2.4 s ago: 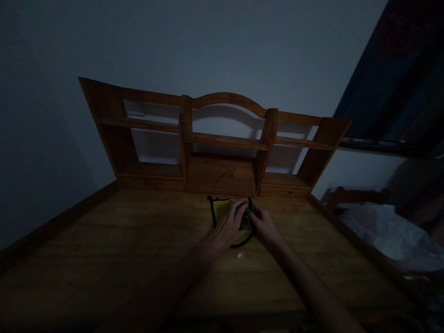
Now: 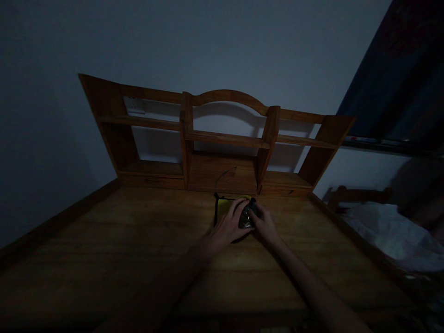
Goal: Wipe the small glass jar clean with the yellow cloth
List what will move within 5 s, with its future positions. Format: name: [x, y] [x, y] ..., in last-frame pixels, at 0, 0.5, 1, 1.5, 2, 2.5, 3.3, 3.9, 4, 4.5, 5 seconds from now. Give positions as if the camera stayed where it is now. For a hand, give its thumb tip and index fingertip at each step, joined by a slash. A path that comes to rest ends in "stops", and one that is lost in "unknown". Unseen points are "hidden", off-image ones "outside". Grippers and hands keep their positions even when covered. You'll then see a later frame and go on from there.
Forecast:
yellow cloth with black trim: [228, 213] [228, 214] [228, 214] [228, 213] [229, 214] [229, 214] [235, 221] stops

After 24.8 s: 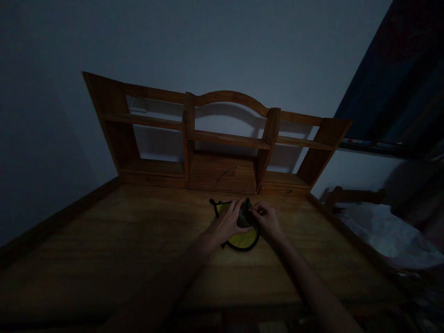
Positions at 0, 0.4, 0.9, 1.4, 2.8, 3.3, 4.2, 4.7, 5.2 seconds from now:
small glass jar: [243, 216] [244, 217] [244, 217] [244, 217] [245, 213] [247, 219] [246, 214] [235, 201] [237, 203]
yellow cloth with black trim: [238, 226] [238, 226] [238, 225] [238, 226] hidden [237, 228] [239, 227] [247, 216] [246, 217]
left hand: [252, 230]/[246, 198] [252, 230]/[246, 198] [251, 230]/[246, 199] [251, 230]/[246, 199] [253, 223]/[244, 195] [254, 231]/[251, 201] [251, 225]/[248, 200] [244, 209]/[232, 189] [247, 213]/[232, 191]

